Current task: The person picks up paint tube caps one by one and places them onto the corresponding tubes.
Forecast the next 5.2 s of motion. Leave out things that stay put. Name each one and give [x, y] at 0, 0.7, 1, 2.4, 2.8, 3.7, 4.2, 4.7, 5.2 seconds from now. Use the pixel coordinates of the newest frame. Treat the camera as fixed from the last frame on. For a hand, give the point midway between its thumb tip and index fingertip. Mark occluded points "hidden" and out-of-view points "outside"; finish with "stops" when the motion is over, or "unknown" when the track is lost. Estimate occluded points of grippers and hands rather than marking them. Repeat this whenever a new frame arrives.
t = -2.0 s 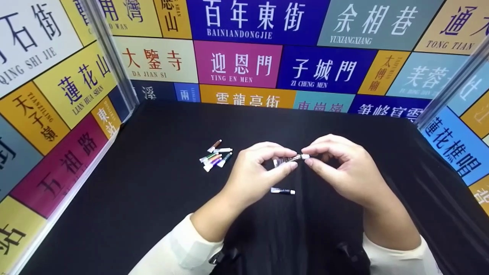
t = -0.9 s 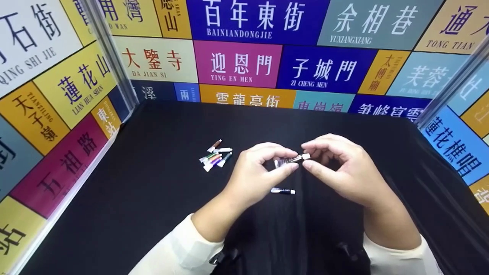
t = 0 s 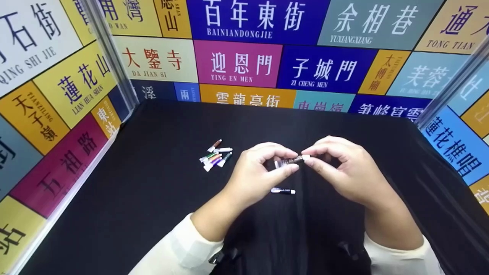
brown paint tube: [290, 160] [293, 156] [293, 156] [284, 170] [285, 176] [283, 182] stops
small white cap: [306, 157] [308, 152] [307, 152] [295, 170] [293, 176] [292, 183] stops
left hand: [301, 159] [298, 154] [297, 155] [288, 169] [287, 175] [285, 179] [286, 178] [281, 173] [262, 161]
right hand: [309, 155] [312, 151] [313, 151] [365, 133] [370, 141] [368, 151] [366, 154] [367, 154] [369, 148]

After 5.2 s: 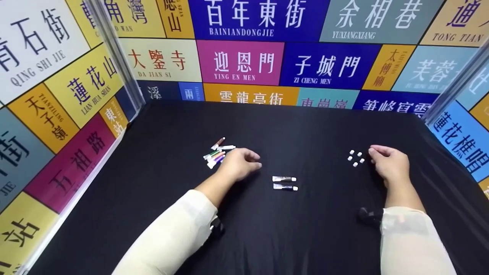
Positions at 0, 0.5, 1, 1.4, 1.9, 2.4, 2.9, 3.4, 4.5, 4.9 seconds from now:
purple paint tube: [216, 162] hidden hidden hidden [220, 158] [220, 158] [230, 153] [240, 150] [264, 145] [271, 144]
small white cap: [371, 150] [372, 143] [367, 137] [366, 135] [364, 129] [364, 128] [358, 124] [354, 121] [334, 124] [329, 126]
left hand: [265, 158] [252, 151] [238, 148] [228, 150] [226, 157] [227, 157] [238, 151] [249, 148] [274, 143] [280, 141]
right hand: [373, 145] [374, 137] [370, 131] [369, 129] [367, 122] [366, 121] [362, 118] [358, 116] [339, 120] [333, 121]

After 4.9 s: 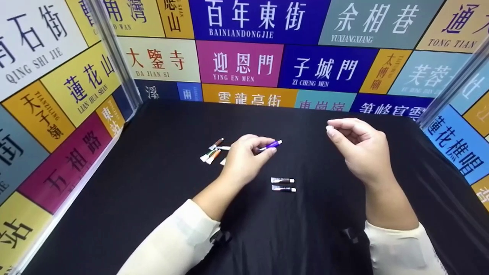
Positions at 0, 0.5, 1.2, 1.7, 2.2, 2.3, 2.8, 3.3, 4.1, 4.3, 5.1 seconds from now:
purple paint tube: [270, 145] [277, 146] [280, 148] [282, 150] [286, 153] [287, 154] [289, 156] stops
small white cap: [329, 128] [325, 130] [319, 136] [315, 142] [311, 148] [310, 149] [307, 152] [303, 153] stops
left hand: [280, 143] [286, 143] [290, 146] [292, 146] [295, 151] [296, 152] [298, 154] stops
right hand: [333, 123] [330, 126] [323, 133] [318, 143] [314, 148] [314, 149] [310, 151] [308, 153] [311, 153] [315, 146] [307, 153]

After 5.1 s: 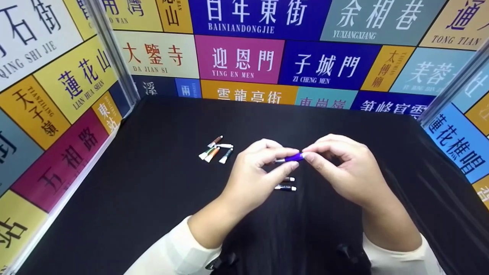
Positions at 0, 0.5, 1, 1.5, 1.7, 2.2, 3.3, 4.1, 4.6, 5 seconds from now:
small white cap: [304, 155] [306, 153] [306, 155] [304, 154] [307, 153] [306, 153] [308, 149] [303, 148] [294, 155] [291, 162]
left hand: [302, 156] [302, 155] [303, 155] [303, 155] [303, 155] [302, 154] [300, 151] [297, 150] [290, 154] [288, 161]
right hand: [309, 152] [313, 148] [309, 152] [310, 153] [311, 149] [311, 152] [312, 148] [362, 116] [368, 121] [372, 127]

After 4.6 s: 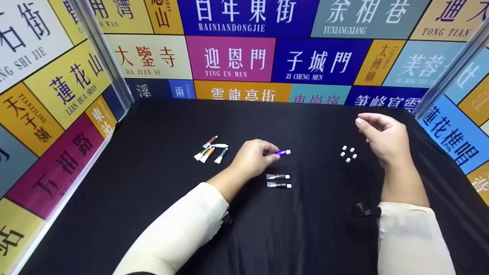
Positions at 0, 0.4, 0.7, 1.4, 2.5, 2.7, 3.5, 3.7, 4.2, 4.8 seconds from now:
purple paint tube: [280, 154] [278, 160] [280, 165] [280, 169] stops
small white cap: [288, 152] [286, 160] [288, 164] [288, 169] stops
small white cap: [355, 156] [355, 156] [355, 156] [355, 156] [354, 157] [353, 156] [356, 143] [356, 140] [353, 135] [351, 133]
left hand: [284, 152] [283, 159] [284, 163] [283, 166] [263, 145] [253, 141] [220, 138] [215, 141] [210, 149] [216, 145]
right hand: [360, 116] [364, 121] [366, 127] [361, 142] [355, 152] [355, 151] [358, 137] [358, 134] [356, 129] [353, 127]

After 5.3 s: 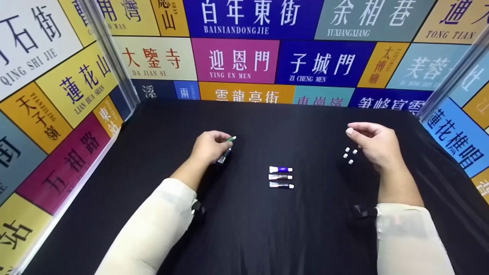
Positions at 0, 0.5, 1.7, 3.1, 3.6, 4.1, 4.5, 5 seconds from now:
green paint tube: [228, 141] [242, 138] [268, 140] [281, 143] [284, 144] [286, 145] stops
small white cap: [349, 131] [342, 129] [324, 131] [308, 137] [305, 139] [303, 141] stops
left hand: [236, 139] [252, 135] [279, 138] [291, 140] [295, 142] stops
right hand: [351, 126] [346, 123] [328, 127] [311, 135] [308, 137] [307, 138] [305, 140] [304, 141]

